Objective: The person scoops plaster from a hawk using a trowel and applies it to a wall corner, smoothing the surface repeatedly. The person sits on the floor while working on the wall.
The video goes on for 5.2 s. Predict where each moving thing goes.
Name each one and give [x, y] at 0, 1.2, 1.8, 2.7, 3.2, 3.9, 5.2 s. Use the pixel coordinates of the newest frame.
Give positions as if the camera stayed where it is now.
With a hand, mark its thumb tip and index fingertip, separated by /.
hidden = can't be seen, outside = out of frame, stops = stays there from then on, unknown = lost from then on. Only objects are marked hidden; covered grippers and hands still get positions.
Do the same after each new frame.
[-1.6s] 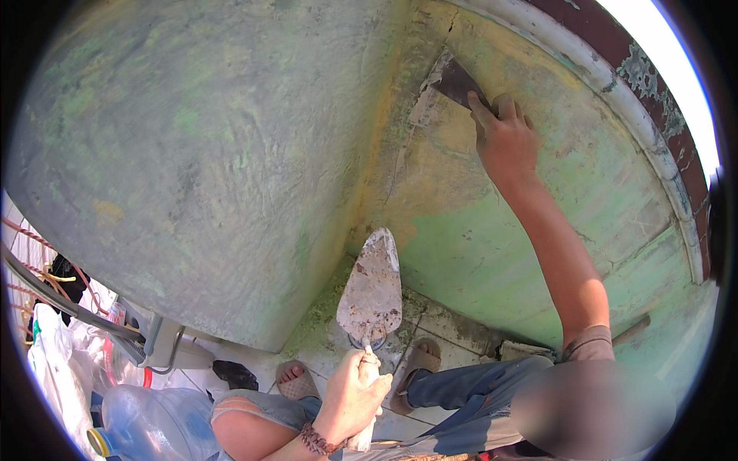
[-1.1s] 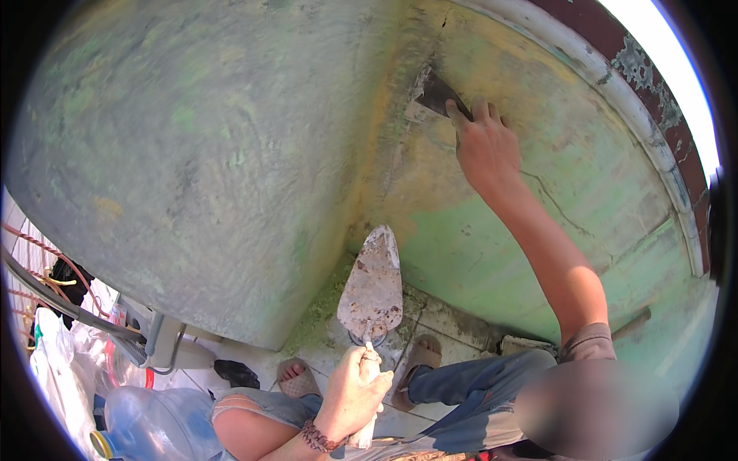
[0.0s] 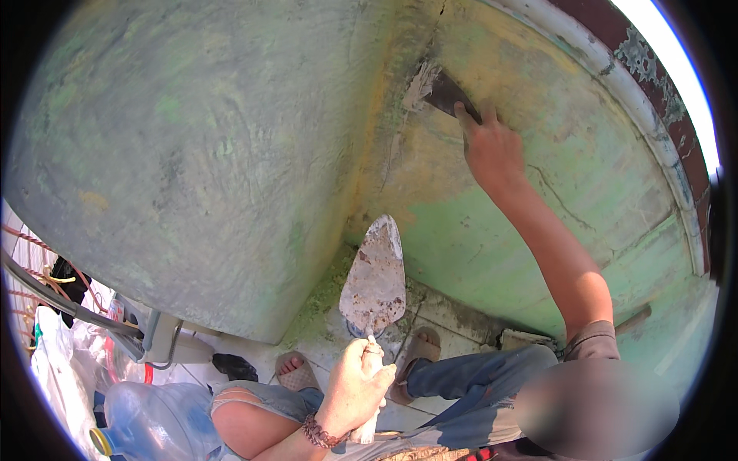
putty knife: [457, 104] [448, 82] [468, 77] [433, 119] [435, 122] [432, 131] [458, 122]
right hand: [478, 136]/[463, 108] [469, 112]/[453, 85] [485, 112]/[470, 81] [455, 152]/[443, 123] [453, 150]/[436, 122] [438, 148]/[435, 137] [470, 132]/[471, 116]

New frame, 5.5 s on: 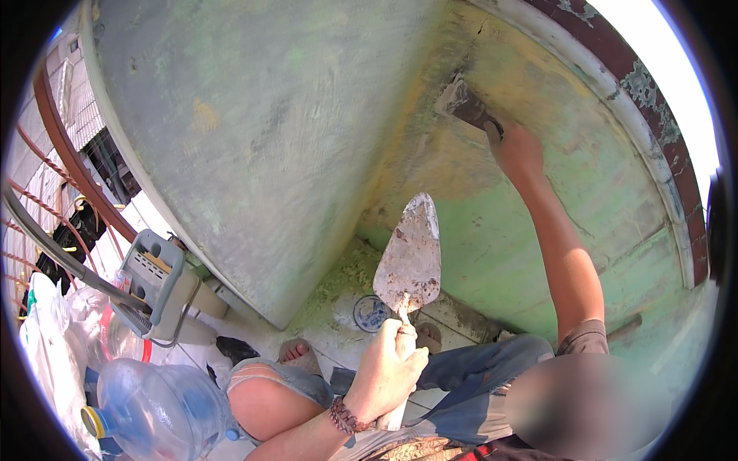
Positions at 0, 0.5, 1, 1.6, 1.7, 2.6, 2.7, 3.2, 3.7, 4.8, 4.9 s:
pointed masonry trowel: [407, 281] [403, 284] [402, 279] [400, 278] [406, 276] [402, 276] [400, 280] [393, 283] [393, 281] [340, 326] [336, 329]
putty knife: [480, 118] [492, 118] [494, 112] [492, 103] [482, 103] [507, 175] [501, 199] [491, 105] [495, 99] [396, 298] [396, 297]
left hand: [426, 350]/[409, 339] [425, 350]/[408, 339] [427, 347]/[411, 337] [424, 343]/[407, 334] [426, 344]/[410, 333] [423, 342]/[407, 332] [421, 343]/[405, 333] [412, 338]/[398, 329] [414, 336]/[401, 328] [353, 350]/[339, 348] [352, 353]/[338, 352]
right hand: [491, 127]/[494, 114] [504, 125]/[504, 112] [507, 121]/[509, 108] [507, 111]/[506, 103] [500, 111]/[498, 99] [512, 193]/[517, 177] [503, 215]/[511, 192] [508, 126]/[499, 106] [509, 120]/[504, 100] [401, 299]/[401, 296] [401, 294]/[401, 292]

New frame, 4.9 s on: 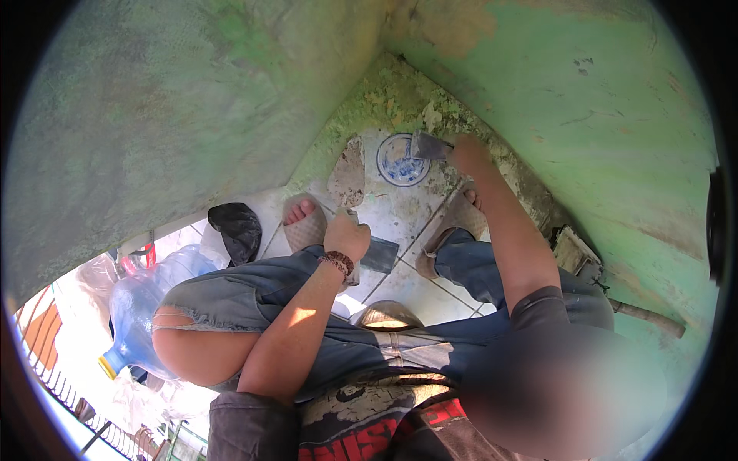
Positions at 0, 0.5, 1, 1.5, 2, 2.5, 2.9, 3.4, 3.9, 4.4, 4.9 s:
pointed masonry trowel: [347, 190] [361, 204] [371, 198] [383, 201] [390, 207] [397, 203] [397, 203] [392, 204] [385, 208] [386, 209] [391, 210]
putty knife: [441, 150] hidden hidden hidden [422, 176] [437, 169] [449, 164] [463, 158] [453, 159] [447, 162] [445, 170]
left hand: [362, 226]/[348, 220] [374, 237]/[363, 232] [384, 232]/[374, 228] [395, 234]/[387, 231] [407, 230]/[399, 235] [420, 231]/[414, 233] [421, 233]/[413, 230] [406, 239]/[394, 230] [396, 244]/[382, 235] [400, 244]/[383, 236] [401, 249]/[386, 240]
right hand: [447, 147]/[449, 144] [421, 141]/[423, 143] [424, 152]/[423, 151] [453, 154]/[455, 152] [440, 177]/[442, 174] [438, 173]/[442, 170] [441, 159]/[446, 155] [476, 161]/[483, 155] [475, 161]/[478, 158] [461, 168]/[466, 164] [457, 175]/[461, 169]

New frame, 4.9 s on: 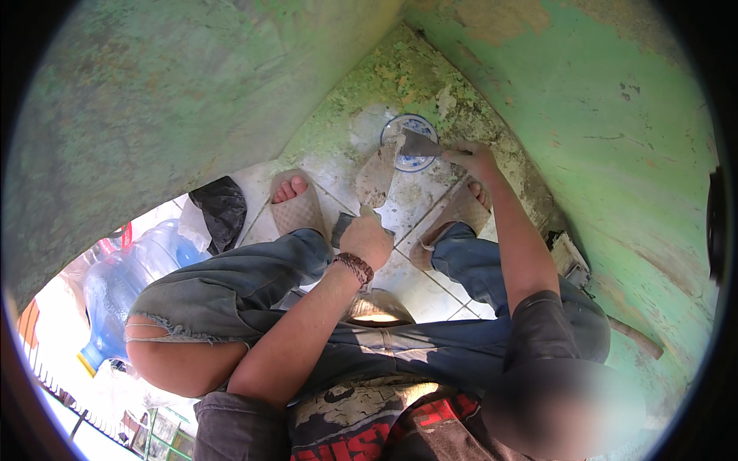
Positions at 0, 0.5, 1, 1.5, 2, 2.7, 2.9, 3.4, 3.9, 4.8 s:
pointed masonry trowel: [374, 188] [356, 178] [353, 177] [349, 175] [397, 161] [441, 237] [432, 268] [428, 224] [458, 213] [449, 226]
putty knife: [434, 150] [429, 154] [423, 149] [428, 150] [472, 137] [604, 146] [631, 173] hidden hidden hidden
left hand: [382, 230]/[366, 218] [368, 219]/[352, 208] [366, 215]/[350, 202] [363, 212]/[347, 201] [403, 208]/[394, 194] [421, 314]/[395, 291] [409, 337]/[386, 316] [413, 335]/[383, 304] [426, 338]/[400, 301] [418, 344]/[402, 309]
right hand: [446, 157]/[451, 151] [440, 162]/[449, 158] [434, 157]/[440, 154] [443, 160]/[446, 155] [495, 149]/[496, 146] [640, 178]/[649, 158] [677, 210]/[683, 161] unknown

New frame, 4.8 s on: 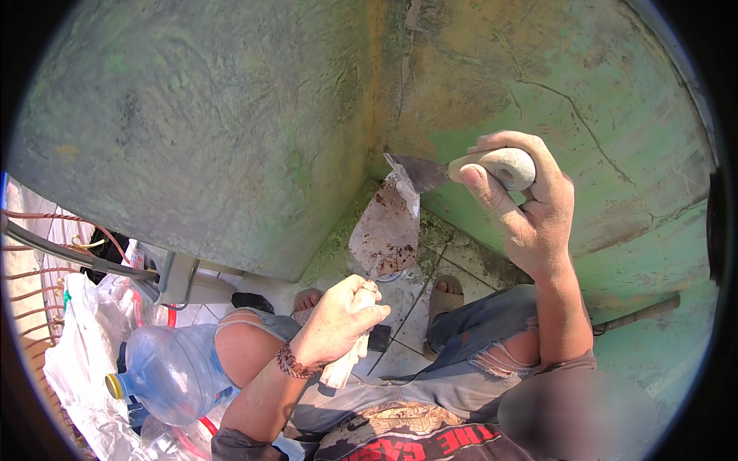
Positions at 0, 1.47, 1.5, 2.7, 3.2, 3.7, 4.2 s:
pointed masonry trowel: [383, 247] [358, 244] [357, 244] [359, 236] [371, 263] [369, 259] [370, 271]
putty knife: [442, 173] [444, 226] [444, 226] [412, 244] [411, 254] [423, 237] [438, 226]
left hand: [388, 307]/[379, 299] [375, 304]/[363, 296] [374, 304]/[362, 296] [387, 313]/[370, 302] [393, 327]/[377, 317] [380, 325]/[366, 311] [379, 331]/[365, 317]
right hand: [471, 168]/[493, 139] [483, 245]/[484, 220] [483, 251]/[484, 228] [418, 301]/[433, 275] [417, 296]/[428, 276] [430, 277]/[432, 260] [458, 256]/[456, 246]

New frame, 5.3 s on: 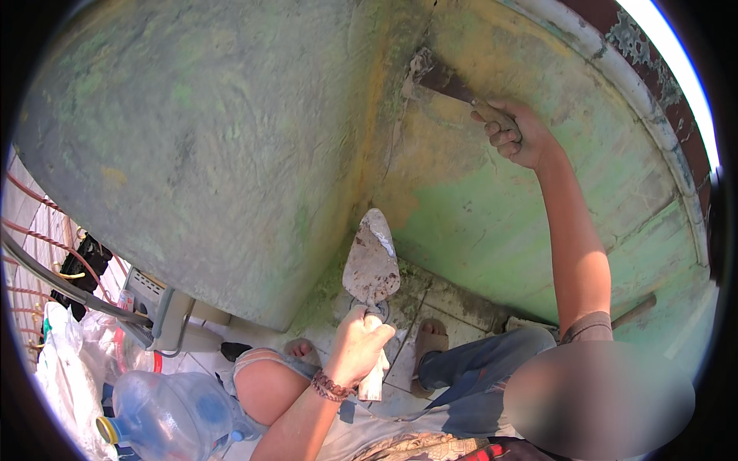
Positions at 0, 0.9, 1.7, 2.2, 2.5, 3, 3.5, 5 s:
pointed masonry trowel: [370, 278] [372, 278] [375, 280] [378, 280] [384, 278] [376, 281] [376, 282] [388, 281]
putty knife: [461, 92] [469, 79] [467, 82] [454, 92] [454, 90] [455, 104] [446, 104] [474, 102]
right hand: [491, 102]/[477, 114] [495, 109]/[497, 99] [482, 121]/[487, 86] [495, 125]/[471, 94] [499, 125]/[473, 92] [493, 149]/[469, 106] [483, 145]/[459, 109] [497, 141]/[493, 112]

